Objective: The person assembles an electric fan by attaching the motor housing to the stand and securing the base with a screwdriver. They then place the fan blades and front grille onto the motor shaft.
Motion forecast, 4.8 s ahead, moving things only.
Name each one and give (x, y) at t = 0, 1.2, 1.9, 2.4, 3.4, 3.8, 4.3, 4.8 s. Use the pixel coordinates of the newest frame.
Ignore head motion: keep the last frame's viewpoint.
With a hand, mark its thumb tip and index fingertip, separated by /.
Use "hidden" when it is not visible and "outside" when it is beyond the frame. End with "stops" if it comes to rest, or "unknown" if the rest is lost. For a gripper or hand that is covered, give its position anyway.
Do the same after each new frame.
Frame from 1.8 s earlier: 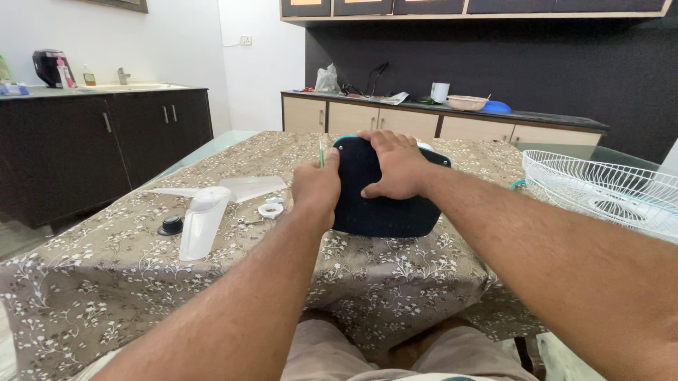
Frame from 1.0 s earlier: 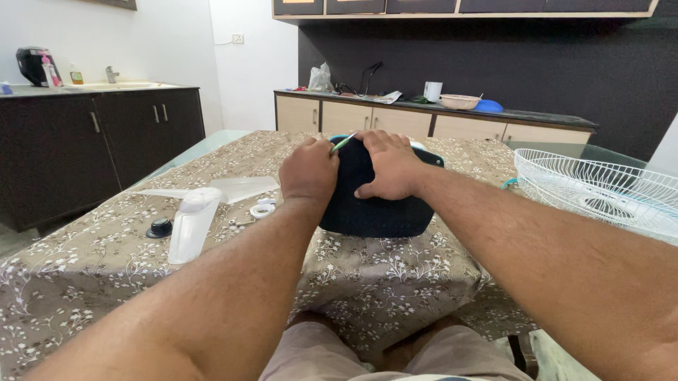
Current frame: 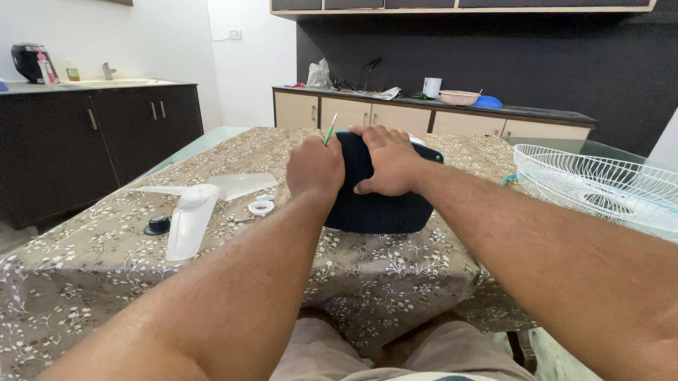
green screwdriver: (329, 131) (343, 142) (344, 143) (333, 141) (249, 203) (241, 171) (384, 80) (478, 189)
left hand: (332, 138)/(325, 149) (336, 151)/(325, 146) (333, 150)/(330, 147) (331, 146)/(322, 149) (240, 219)/(238, 221) (250, 178)/(247, 184) (400, 80)/(405, 84) (484, 160)/(493, 165)
right hand: (357, 191)/(352, 128) (357, 192)/(352, 129) (357, 192)/(352, 128) (358, 192)/(354, 129) (359, 193)/(355, 129) (359, 192)/(355, 127) (467, 146)/(489, 138) (607, 169)/(588, 192)

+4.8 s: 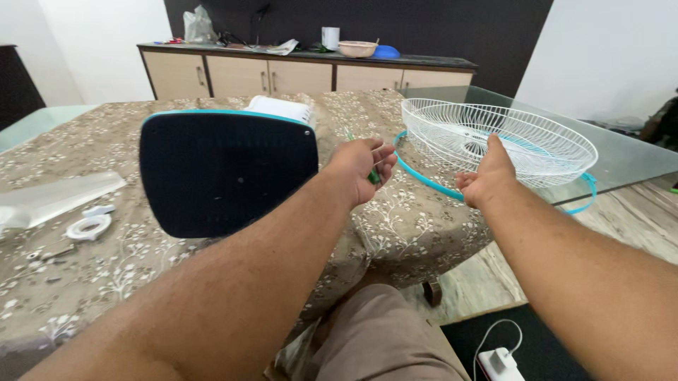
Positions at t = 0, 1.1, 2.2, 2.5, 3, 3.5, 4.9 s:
green screwdriver: (374, 175) (415, 189) (166, 92) hidden hidden hidden hidden
white wire fan grille: (492, 143) (499, 129) (202, 113) (86, 143) outside outside outside
translucent white fan blade: (21, 210) (21, 210) (21, 210) (21, 210) (21, 210) (21, 210) outside
left hand: (375, 141)/(386, 145) (426, 143)/(424, 159) (186, 77)/(206, 105) (55, 137)/(82, 146) outside outside outside
right hand: (495, 133)/(483, 158) (522, 170)/(512, 168) (312, 108)/(302, 116) (191, 126)/(207, 135) (17, 201)/(85, 210) (6, 321)/(51, 308) outside

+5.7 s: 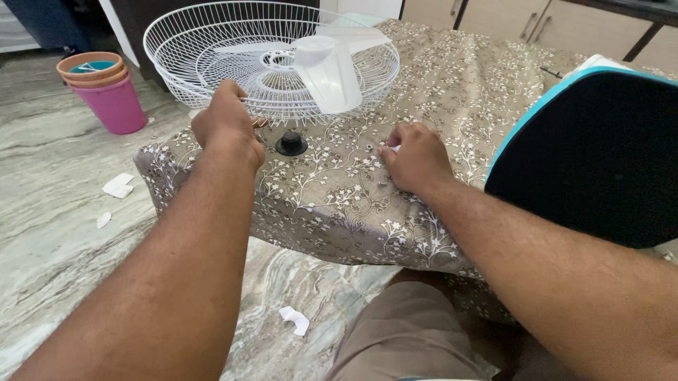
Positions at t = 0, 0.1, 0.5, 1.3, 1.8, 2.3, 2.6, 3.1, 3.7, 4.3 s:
green screwdriver: hidden hidden hidden hidden hidden hidden (300, 105) (321, 116) (344, 129) (385, 144)
white wire fan grille: (273, 62) (275, 64) (290, 64) (348, 74) (304, 64) (317, 76) (354, 80) (371, 76) stops
translucent white fan blade: (319, 56) (320, 57) (334, 61) (360, 71) (323, 70) (335, 82) (371, 86) (392, 83) (397, 86) (397, 86)
white plastic lock ring: (395, 148) (397, 146) hidden hidden (394, 95) (400, 102) (431, 105) (446, 93) (451, 96) (451, 96)
metal bolt: hidden hidden hidden (387, 68) (353, 67) (359, 78) (395, 79) (414, 75) stops
left hand: (241, 98)/(240, 109) (242, 99)/(244, 108) (254, 97)/(253, 109) (301, 108)/(304, 121) (268, 101)/(269, 110) (283, 105)/(287, 118) (322, 102)/(326, 117) (362, 100)/(360, 120) (369, 142)/(372, 156) (375, 166)/(380, 157)
right hand: (380, 151)/(395, 148) (383, 149)/(397, 149) (428, 76)/(432, 90) (398, 31)/(402, 35) (407, 5)/(414, 33) (378, 173)/(393, 153) (386, 169)/(392, 164) (385, 178)/(385, 172) (405, 182)/(399, 175) (436, 181)/(424, 174)

